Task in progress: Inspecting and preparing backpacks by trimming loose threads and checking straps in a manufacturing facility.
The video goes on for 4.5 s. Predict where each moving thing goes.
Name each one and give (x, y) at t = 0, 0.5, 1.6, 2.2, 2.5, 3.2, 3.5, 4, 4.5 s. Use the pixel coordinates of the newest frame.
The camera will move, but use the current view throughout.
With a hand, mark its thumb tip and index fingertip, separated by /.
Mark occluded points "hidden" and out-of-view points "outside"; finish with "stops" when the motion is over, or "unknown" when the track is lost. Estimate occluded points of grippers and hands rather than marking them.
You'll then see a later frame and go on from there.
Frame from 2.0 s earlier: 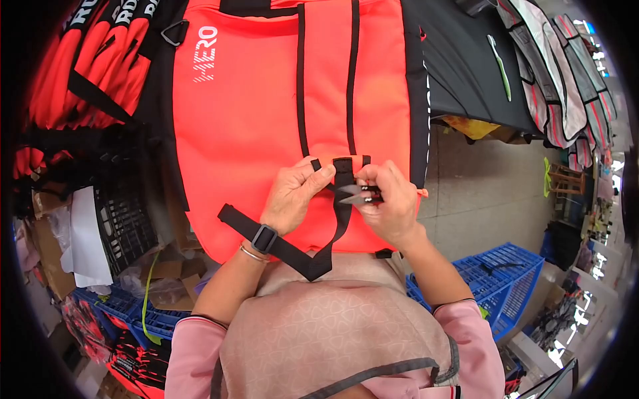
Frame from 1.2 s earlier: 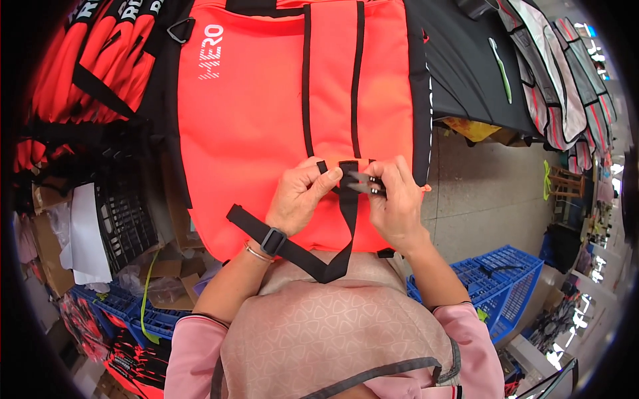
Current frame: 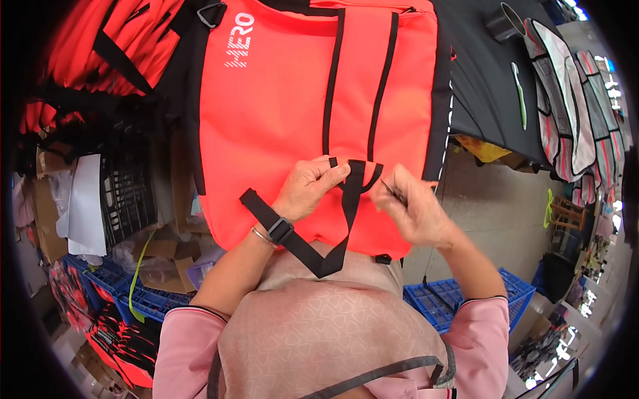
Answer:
black-handled thread snips: (394, 192) (396, 199) (401, 210) (379, 208) (375, 209) (407, 216) (438, 196) (432, 211) (401, 202)
left hand: (347, 165)/(347, 183) (352, 177)/(341, 190) (356, 182)/(354, 181) (359, 182)/(349, 187) (357, 179)/(346, 187) (349, 177)/(332, 188) (358, 198)/(352, 196) (350, 210)/(359, 202) (355, 186)/(355, 187)
right hand: (381, 201)/(382, 195) (371, 200)/(386, 192) (395, 201)/(390, 180) (385, 196)/(379, 183) (379, 194)/(377, 181) (388, 216)/(391, 214) (415, 197)/(421, 177) (419, 214)/(431, 192) (400, 209)/(413, 195)

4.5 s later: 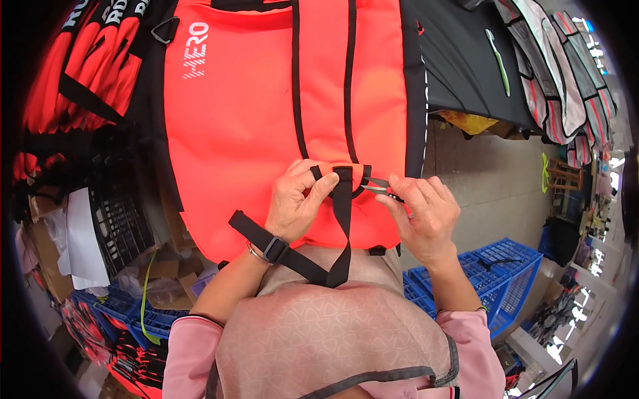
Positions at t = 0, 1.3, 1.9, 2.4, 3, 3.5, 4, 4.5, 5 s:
neon red HERO backpack: (289, 120) (287, 123) (288, 121) (288, 121) (287, 122) (292, 114) (287, 111) (290, 104) (292, 106)
black-handled thread snips: (385, 189) (405, 175) (414, 224) (386, 184) (388, 196) (370, 181) (372, 113) (327, 140) (340, 166)
left hand: (334, 179)/(335, 180) (334, 176)/(335, 183) (336, 173)/(327, 185) (338, 170)/(334, 179) (337, 171)/(331, 182) (338, 171)/(334, 181) (354, 257)/(355, 242) (200, 153)/(209, 134) (228, 62)/(223, 57)
right hand: (386, 197)/(396, 180) (381, 189)/(392, 165) (385, 232)/(389, 229) (375, 189)/(388, 169) (365, 187)/(372, 191) (379, 193)/(385, 178) (355, 109)/(358, 92) (323, 129)/(321, 105) (334, 152)/(331, 135)

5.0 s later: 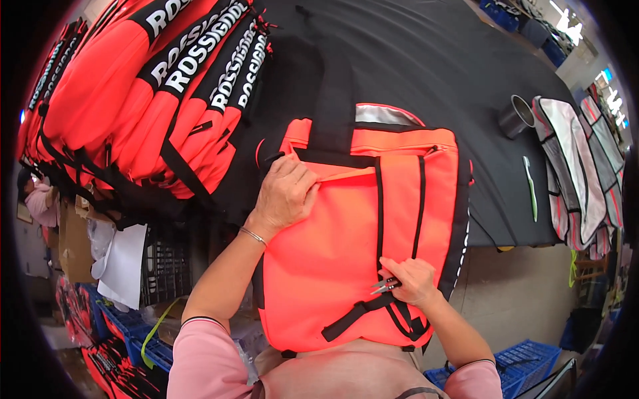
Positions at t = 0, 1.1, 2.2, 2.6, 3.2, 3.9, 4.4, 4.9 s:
neon red HERO backpack: (359, 234) (351, 232) (374, 243) (371, 239) (384, 225) (367, 231) (365, 231) (362, 235)
black-handled thread snips: (386, 285) (370, 127) (416, 262) (390, 242) (412, 282) (412, 286) (409, 286) (405, 293)
left hand: (314, 184)/(311, 179) (294, 143)/(298, 130) (373, 293)/(378, 269) (372, 290)/(380, 270) (377, 281)/(377, 261) (382, 287)/(388, 275) (383, 289)/(389, 275) (378, 294)/(388, 280)
right hand: (384, 273)/(384, 260) (351, 127)/(355, 106) (398, 256)/(404, 252) (375, 248)/(364, 256) (408, 283)/(412, 274) (408, 291)/(413, 283) (406, 291)/(413, 284) (402, 297)/(409, 291)

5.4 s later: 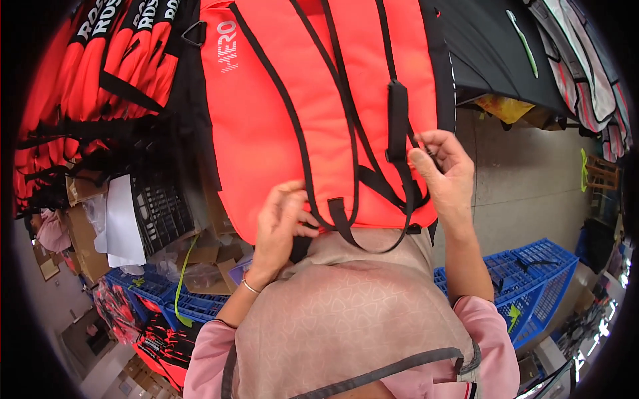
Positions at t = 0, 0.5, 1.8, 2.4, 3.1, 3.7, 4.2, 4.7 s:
neon red HERO backpack: (324, 105) (324, 106) (327, 99) (324, 100) (322, 93) stops
black-handled thread snips: (430, 156) (393, 158) (388, 184) (385, 183) (384, 159) (402, 154) (381, 152) (377, 149)
left hand: (292, 194)/(294, 176) (347, 208)/(342, 187) (341, 183)/(343, 175) (339, 182)/(343, 176) (357, 176)/(350, 162) (354, 165)/(354, 149) stops
right hand: (409, 151)/(416, 138) (364, 151)/(380, 122) (393, 197)/(403, 176) (391, 196)/(401, 175) (385, 166)/(389, 158) (392, 162)/(403, 149) (381, 161)/(395, 150) (380, 158)/(392, 148)

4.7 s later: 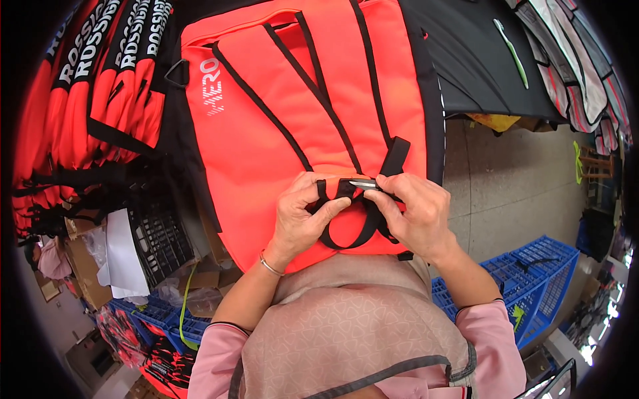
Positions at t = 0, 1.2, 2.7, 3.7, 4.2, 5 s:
black-handled thread snips: (368, 185) (383, 183) (398, 189) (357, 191) (337, 183) (362, 187)
left hand: (347, 203)/(346, 185) (345, 206)/(345, 191) (333, 166)/(345, 168) (339, 171)/(346, 169) (332, 163)/(342, 166) (339, 166)/(343, 167)
right hand: (371, 193)/(383, 183) (377, 189)/(383, 181) (371, 184)/(385, 178) (370, 187)/(368, 173) (355, 173)/(355, 167) (376, 185)/(369, 166)

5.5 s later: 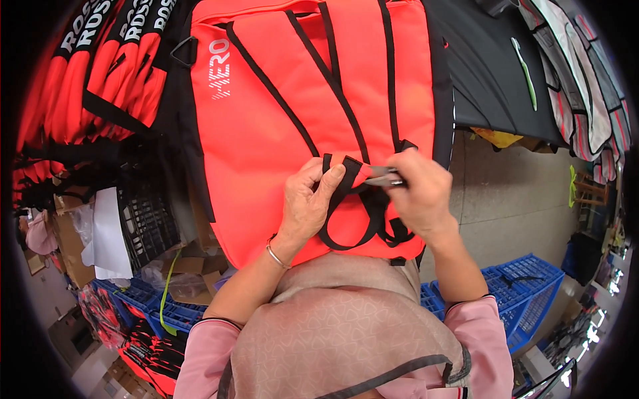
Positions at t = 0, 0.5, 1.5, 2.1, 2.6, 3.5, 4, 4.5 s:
black-handled thread snips: (386, 178) (369, 193) (349, 168) (388, 231) (403, 194) (386, 188) (377, 185) (409, 182)
left hand: (342, 169)/(344, 171) (345, 170)/(348, 169) (342, 162)/(349, 163) (335, 156)/(342, 171) (343, 184)/(349, 182) (344, 182)/(352, 179) stops
right hand: (385, 175)/(389, 168) (382, 186)/(380, 171) (369, 170)/(358, 157) (388, 235)/(385, 225) (388, 206)/(409, 178) unknown

